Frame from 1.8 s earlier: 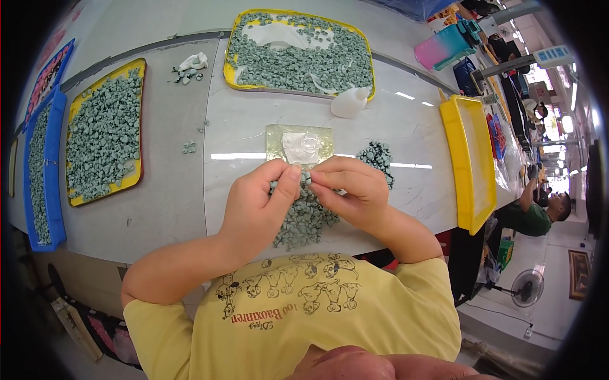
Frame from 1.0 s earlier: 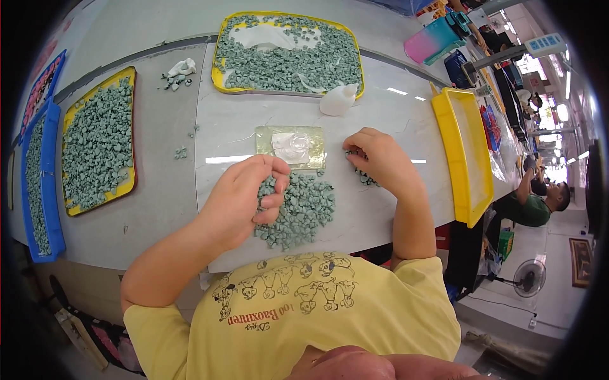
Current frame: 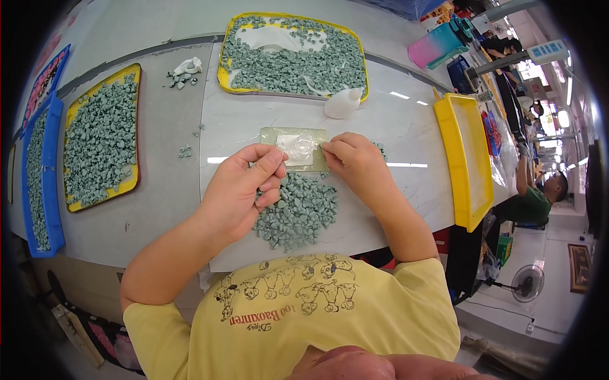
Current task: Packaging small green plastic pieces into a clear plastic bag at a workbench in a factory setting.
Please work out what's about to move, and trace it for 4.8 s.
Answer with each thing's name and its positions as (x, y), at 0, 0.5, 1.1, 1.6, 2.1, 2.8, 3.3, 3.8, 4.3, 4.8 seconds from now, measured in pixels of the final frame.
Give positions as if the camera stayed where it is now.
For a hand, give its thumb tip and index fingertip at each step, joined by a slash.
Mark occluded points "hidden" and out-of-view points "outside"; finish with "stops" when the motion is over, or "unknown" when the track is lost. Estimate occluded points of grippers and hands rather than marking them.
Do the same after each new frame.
small green plastic piece: (322, 145) (311, 145) (307, 160) (299, 175) (296, 170) (300, 176) hidden hidden hidden hidden
small green plastic piece: hidden hidden hidden hidden hidden hidden hidden (322, 163) (301, 175) (306, 145)
left hand: (275, 153)/(285, 156) (273, 153)/(280, 156) (285, 167)/(290, 182) (287, 172)/(285, 187) (285, 176)/(282, 186) (292, 177)/(289, 188) (283, 175)/(294, 182) (290, 170)/(298, 184) (295, 181)/(302, 183) (280, 170)/(292, 173)
right hand: (329, 154)/(327, 145) (327, 159)/(320, 146) (316, 171)/(316, 160) (309, 186)/(306, 178) (311, 181)/(303, 171) (317, 180)/(308, 172) (364, 157)/(358, 149) (325, 171)/(327, 155) (318, 185)/(312, 174) (322, 157)/(316, 146)

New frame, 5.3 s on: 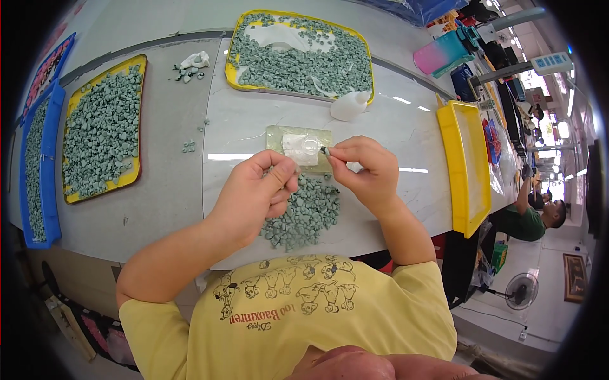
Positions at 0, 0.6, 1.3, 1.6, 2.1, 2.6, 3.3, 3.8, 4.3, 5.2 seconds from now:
small green plastic piece: (324, 150) (307, 175) (307, 178) (313, 171) (317, 177) hidden hidden hidden hidden hidden
left hand: (292, 161)/(292, 171) (291, 163)/(295, 185) (296, 172)/(293, 192) (299, 172)/(302, 186) (308, 181)/(308, 192) (321, 198)/(311, 218) (311, 178)/(318, 181) (276, 133)/(280, 145) (275, 167)/(270, 160) (278, 171)/(274, 164)
right hand: (333, 160)/(332, 153) (315, 184)/(316, 176) (311, 187)/(311, 176) (319, 180)/(319, 169) (322, 183)/(324, 176) (376, 155)/(375, 148) (353, 174)/(351, 168) (353, 167)/(347, 159) unknown

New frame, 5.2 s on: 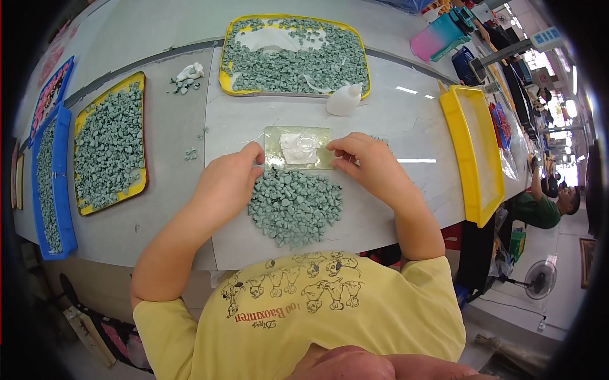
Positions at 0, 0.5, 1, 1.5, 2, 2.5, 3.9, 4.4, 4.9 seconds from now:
small green plastic piece: hidden hidden hidden (306, 182) (305, 192) (309, 146) (314, 152) (317, 157) (312, 171)
left hand: (259, 170)/(255, 164) (260, 159)/(253, 154) (278, 171)/(270, 166) (300, 182)/(307, 191) (300, 186)/(297, 201) (281, 172)/(293, 179) (273, 157)/(279, 159) (285, 163)/(294, 160) (287, 164)/(287, 187)
right hand: (338, 163)/(332, 149) (334, 166)/(328, 146) (337, 167)/(331, 147) (318, 194)/(311, 184) (319, 204)/(315, 194) (327, 159)/(321, 149) (322, 156)/(324, 157) (325, 165)/(327, 160) (320, 178)/(323, 170)

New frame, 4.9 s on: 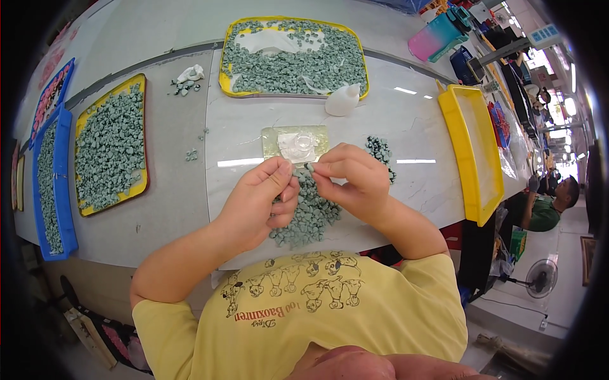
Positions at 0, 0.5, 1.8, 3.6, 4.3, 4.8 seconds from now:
small green plastic piece: (309, 167) (298, 180) hidden hidden hidden hidden
small green plastic piece: hidden hidden hidden (297, 141) (298, 148) (281, 175)
left hand: (285, 161)/(286, 183) (283, 162)/(274, 198) (280, 178)/(275, 208) (271, 169)/(281, 165) (262, 156)/(262, 184) (268, 160)/(260, 194)
right hand: (317, 174)/(320, 165) (308, 193)/(308, 180) (331, 160)/(325, 150) (316, 154)/(303, 141) (305, 155)/(304, 151) (292, 186)/(288, 178)

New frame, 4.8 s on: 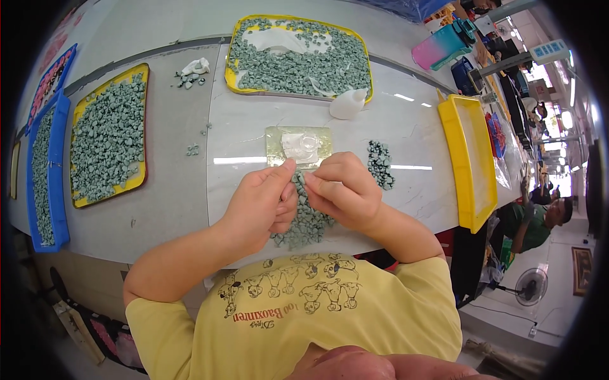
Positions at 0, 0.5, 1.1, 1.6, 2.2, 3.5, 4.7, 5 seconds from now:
small green plastic piece: hidden hidden hidden hidden (354, 144) (320, 144) (301, 176) (295, 184)
left hand: (289, 160)/(279, 194) (286, 165)/(287, 202) (287, 173)/(289, 202) (311, 184)/(299, 206) (288, 154)/(295, 166) (292, 163)/(305, 161) (292, 158)/(284, 192) (286, 163)/(286, 200)
right hand: (311, 187)/(310, 179) (303, 193)/(308, 188) (306, 193)/(302, 183) (377, 141)/(374, 132) (355, 150)/(358, 139) (334, 158)/(328, 145) (311, 190)/(311, 179) (305, 195)/(305, 189)

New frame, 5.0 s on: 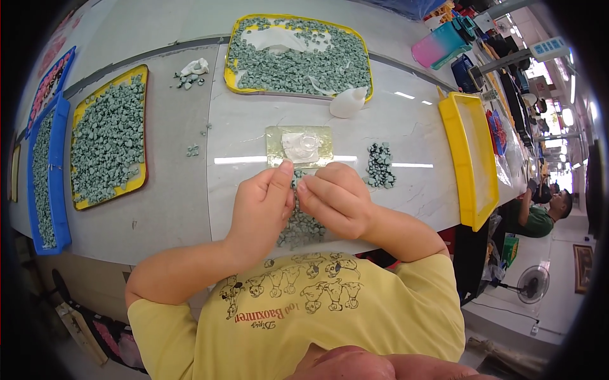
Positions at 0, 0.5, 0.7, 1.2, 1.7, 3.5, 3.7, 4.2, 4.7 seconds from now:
small green plastic piece: (295, 184) (301, 181) (305, 180) (317, 177) hidden hidden hidden hidden hidden
left hand: (285, 164)/(285, 201) (285, 169)/(291, 204) (290, 176)/(297, 201) (313, 188)/(314, 200) (368, 187)/(365, 198) unknown
right hand: (305, 196)/(304, 189) (303, 192)/(308, 184) (307, 188)/(310, 179) (325, 186)/(323, 176) (474, 211)/(471, 188) (441, 199)/(438, 184) (438, 196)/(436, 182) (435, 194)/(433, 181) (435, 196)/(432, 185)

